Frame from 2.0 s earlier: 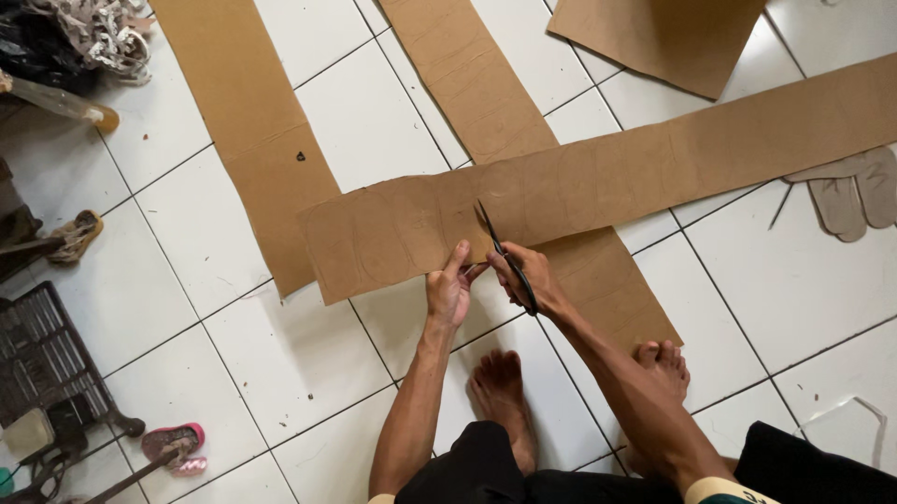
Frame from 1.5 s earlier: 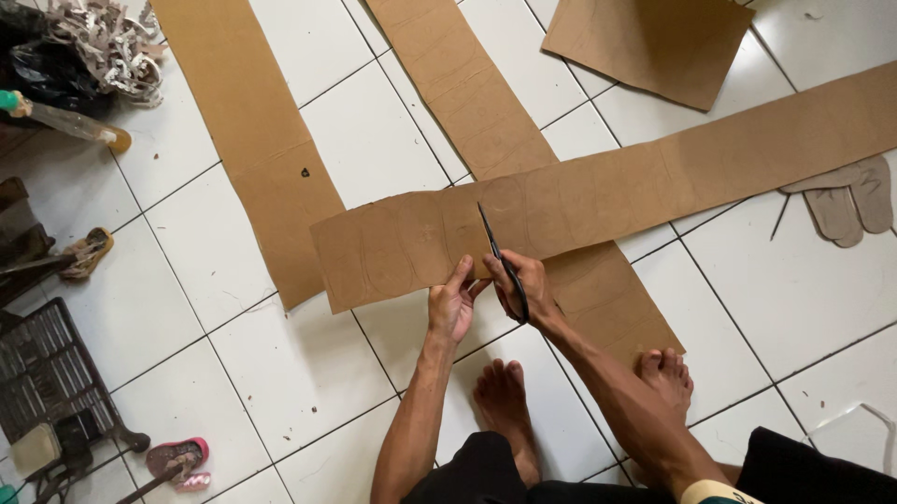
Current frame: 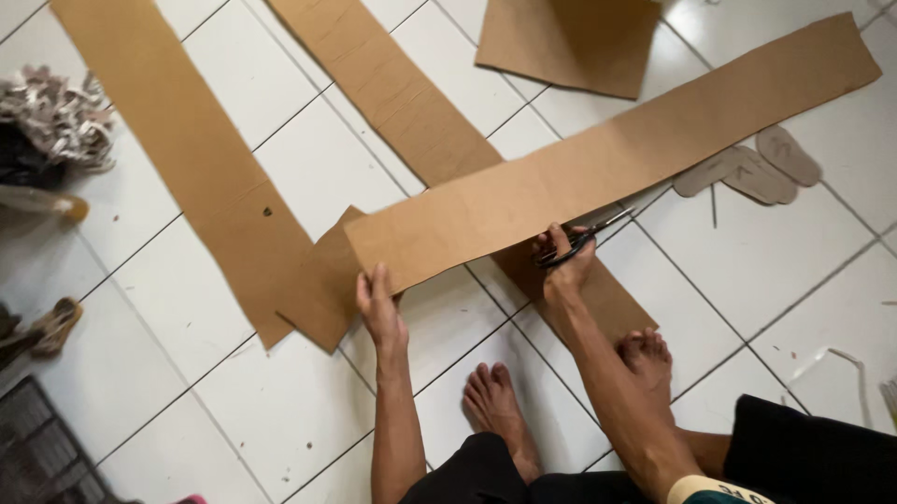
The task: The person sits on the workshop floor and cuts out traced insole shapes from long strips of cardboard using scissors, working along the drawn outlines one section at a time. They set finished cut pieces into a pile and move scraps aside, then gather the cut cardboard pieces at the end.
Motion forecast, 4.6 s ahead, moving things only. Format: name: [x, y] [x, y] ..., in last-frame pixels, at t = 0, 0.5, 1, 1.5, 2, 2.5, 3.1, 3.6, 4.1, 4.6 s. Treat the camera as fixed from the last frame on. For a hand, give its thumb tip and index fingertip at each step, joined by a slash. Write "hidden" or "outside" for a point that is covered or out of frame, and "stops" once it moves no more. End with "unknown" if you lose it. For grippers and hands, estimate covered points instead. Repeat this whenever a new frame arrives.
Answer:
black scissors: [580, 239] [521, 305] [497, 286] [496, 288] [495, 283] [494, 275] [484, 275] [478, 260] [516, 235] [460, 250]
long traced cardboard strip: [617, 157] [587, 175] [596, 173] [594, 172] [590, 172] [588, 180] [582, 187] [582, 198] [645, 187] [645, 187]
left hand: [382, 265]/[378, 259] [450, 247]/[446, 235] [441, 252]/[443, 241] [441, 255]/[441, 244] [443, 257]/[444, 246] [442, 260]/[445, 250] [446, 270]/[451, 260] [446, 280]/[449, 270] [449, 303]/[446, 290] [458, 301]/[461, 294]
right hand: [551, 223]/[572, 228] [510, 305]/[509, 305] [485, 286]/[481, 282] [483, 291]/[492, 306] [480, 283]/[493, 300] [481, 274]/[480, 274] [472, 271]/[473, 282] [465, 257]/[469, 272] [497, 237]/[498, 232] [466, 264]/[467, 243]

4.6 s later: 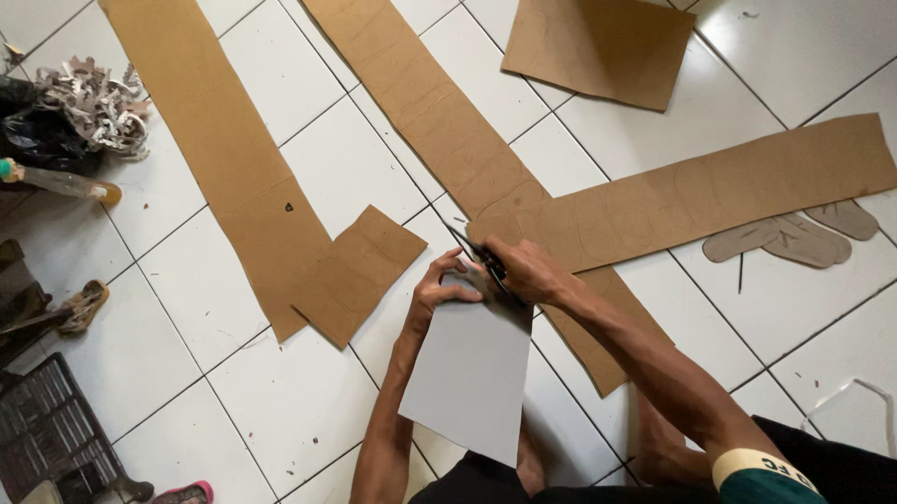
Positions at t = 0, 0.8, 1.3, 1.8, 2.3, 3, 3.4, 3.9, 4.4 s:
black scissors: [479, 256] [493, 248] [525, 302] [542, 281] [628, 226] [567, 250] [567, 249] [551, 249] [530, 221]
long traced cardboard strip: [687, 199] [687, 199] [687, 199] [687, 196] [719, 187] [698, 197] [698, 194] [676, 206] [674, 205]
gray-backed cardboard piece: [469, 364] [460, 363] [308, 274] stops
thin pink scrap: [462, 260] [490, 307] [510, 340] stops
left hand: [475, 306]/[478, 300] [470, 312]/[474, 299] [371, 255]/[381, 248] [502, 246]/[514, 236] [566, 260]/[569, 250] [531, 268]/[534, 261] [533, 268]/[537, 266] [516, 265]/[519, 260] [493, 315]/[496, 322]
right hand: [485, 271]/[487, 250] [505, 251]/[495, 236] [529, 323]/[520, 298] [515, 291]/[535, 259] [593, 231]/[612, 220] [543, 261]/[555, 246] [542, 260]/[554, 244] [525, 256]/[540, 241] [516, 229]/[529, 212]

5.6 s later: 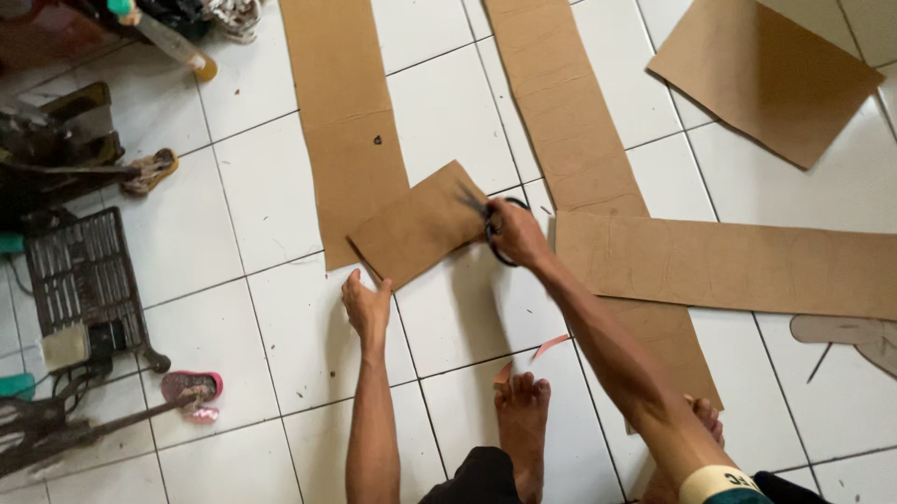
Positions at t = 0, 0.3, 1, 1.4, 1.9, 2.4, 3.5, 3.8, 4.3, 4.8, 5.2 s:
black scissors: [489, 218] [513, 240] [710, 280] [732, 302] [734, 307] [707, 261] [553, 283] [553, 283] [557, 284] [560, 282] [563, 268]
long traced cardboard strip: [736, 266] [736, 266] [886, 199] [861, 199] [709, 211] [684, 205] [634, 199] [632, 199] [634, 200] [642, 202] [645, 207]
gray-backed cardboard piece: [421, 225] [474, 227] stops
left hand: [390, 273]/[357, 260] [415, 276]/[390, 261] [560, 246]/[554, 230] [602, 175]/[596, 179] [485, 224]/[488, 215] [507, 240]/[512, 229] [507, 229]/[514, 220] [507, 232]/[513, 222] [510, 234]/[515, 222] [517, 236]/[519, 221] [514, 243]/[525, 234]
right hand: [482, 227]/[485, 201] [497, 252]/[519, 231] [688, 262]/[707, 272] [710, 287]/[742, 286] [711, 296]/[731, 293] [683, 242]/[706, 246] [542, 281]/[541, 271] [541, 278]/[534, 285] [541, 279]/[542, 297] [544, 276]/[547, 297] [553, 260]/[546, 271]

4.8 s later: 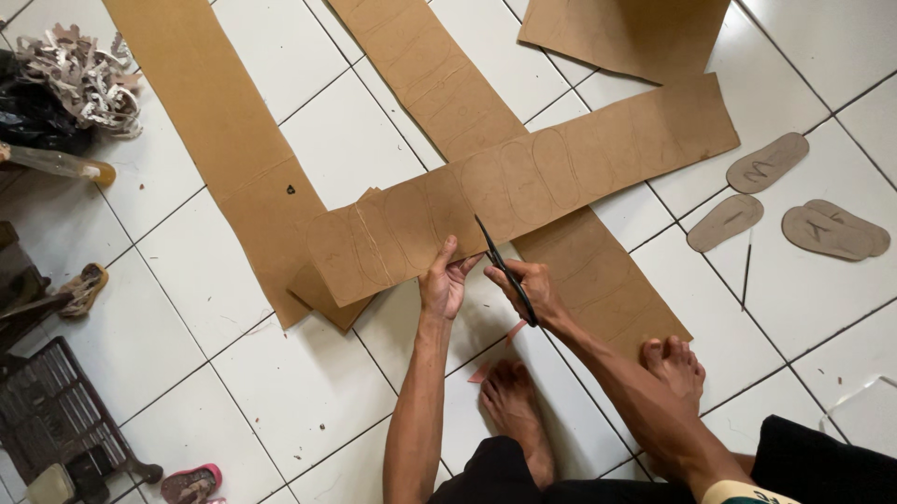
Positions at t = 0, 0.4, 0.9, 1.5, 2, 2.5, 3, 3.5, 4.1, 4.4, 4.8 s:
black scissors: [505, 270] [501, 258] [500, 255] [493, 250] [489, 238] [572, 229] [574, 222] [547, 258] [525, 284] [517, 273] [509, 263]
long traced cardboard strip: [533, 182] [536, 186] [529, 188] [526, 193] [527, 199] [596, 179] [526, 205] [503, 211] [464, 198] [464, 200] [454, 195]
creased cardboard piece: hidden hidden hidden hidden [384, 253] [296, 288] stops
left hand: [451, 241]/[451, 225] [451, 248]/[460, 235] [454, 249]/[457, 242] [454, 250]/[458, 244] [457, 263]/[461, 248] [452, 251]/[458, 249] [413, 268]/[416, 256] [476, 244]/[471, 232] [451, 234]/[456, 218] [448, 236]/[456, 221] [437, 230]/[445, 213]
right hand: [487, 270]/[499, 288] [487, 255]/[488, 265] [481, 252]/[487, 266] [477, 247]/[483, 265] [472, 229]/[480, 246] [560, 236]/[574, 223] [550, 221]/[566, 217] [529, 254]/[536, 251] [514, 283]/[507, 279] [502, 270]/[496, 261] [493, 260]/[487, 252]

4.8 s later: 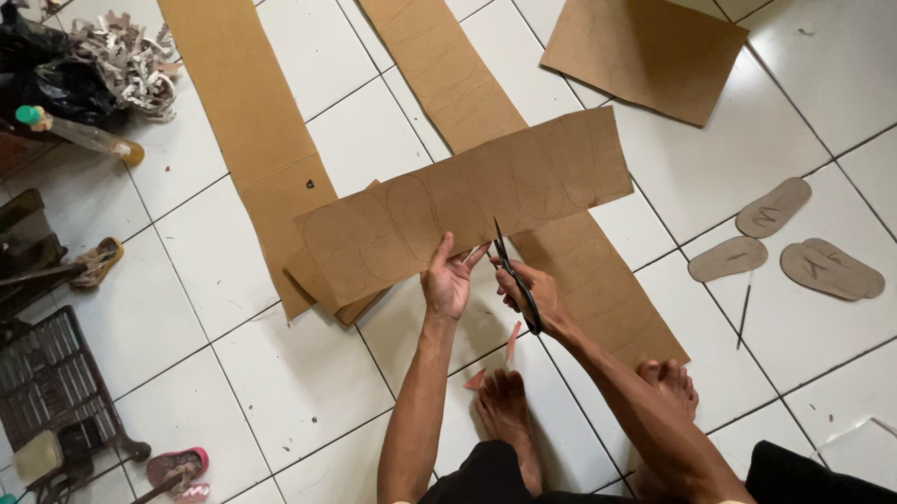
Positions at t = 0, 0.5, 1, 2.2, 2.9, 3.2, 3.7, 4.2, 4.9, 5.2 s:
black scissors: [513, 276] [513, 268] [515, 267] [513, 256] [521, 256] [526, 255] [531, 254] [593, 252] [648, 222] [635, 179]
long traced cardboard strip: [467, 204] [467, 194] [470, 196] [472, 213] [486, 212] [491, 218] [589, 202] [571, 217] [597, 204] [513, 173]
cardboard piece with insole outlines: hidden hidden hidden hidden hidden hidden [435, 252] [441, 252] [520, 217] [339, 244]
left hand: [447, 236]/[456, 221] [449, 231]/[459, 217] [452, 231]/[460, 216] [462, 249]/[475, 240] [454, 249]/[465, 235] [461, 256]/[470, 239] [476, 271]/[485, 257] [483, 279]/[484, 264] [460, 249]/[451, 241] [313, 289]/[300, 287]
right hand: [499, 271]/[493, 263] [492, 269]/[492, 250] [497, 269]/[502, 275] [500, 262]/[497, 249] [506, 254]/[506, 250] [510, 255]/[507, 247] [516, 255]/[513, 250] [588, 241]/[579, 244] [618, 220]/[637, 213] [602, 180]/[626, 166]

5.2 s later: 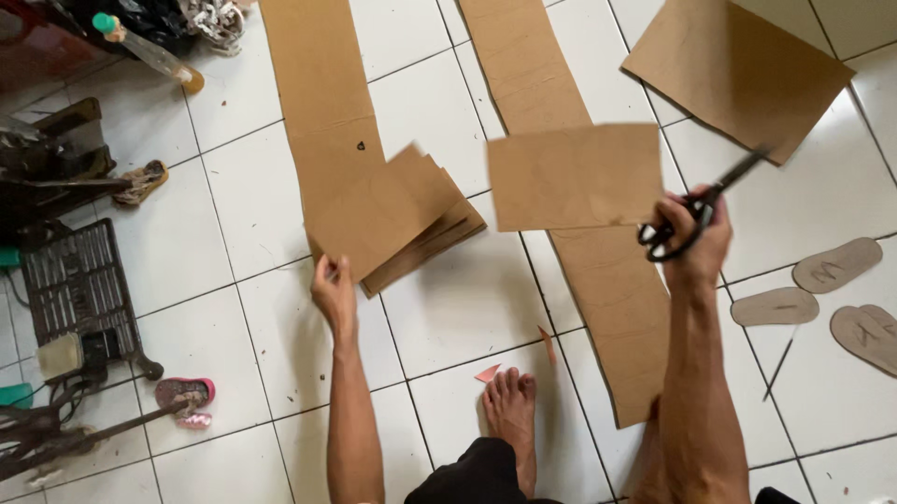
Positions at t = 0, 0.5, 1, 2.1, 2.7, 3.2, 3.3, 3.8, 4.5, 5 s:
black scissors: [699, 207] [458, 209] [782, 152] [562, 299] [571, 279] [574, 283] [574, 285] [570, 287] [575, 285] [577, 281]
long traced cardboard strip: [576, 176] [413, 201] [408, 208] stops
cardboard piece with insole outlines: [381, 213] [342, 238] [369, 235] stops
wide traced cardboard sheet: [737, 76] [737, 76] [748, 72] [465, 112] [475, 119] [492, 135] [494, 134] [485, 148] [507, 180] [512, 214]
left hand: [346, 252]/[333, 246] [362, 249]/[347, 255] [413, 271]/[406, 262] [462, 198]/[460, 179] [454, 209]/[452, 183] [466, 228]/[468, 207] [467, 233]/[470, 214] [473, 236]/[476, 217] [489, 263]/[494, 248] [485, 240]/[490, 229]
right hand: [664, 201]/[693, 192] [455, 220]/[458, 196] [761, 143]/[811, 134] [550, 297]/[548, 292] [554, 279]/[548, 266] [558, 287]/[554, 287] [560, 291]/[556, 294] [552, 289]/[553, 287] [559, 289]/[554, 279] [557, 285]/[554, 273]

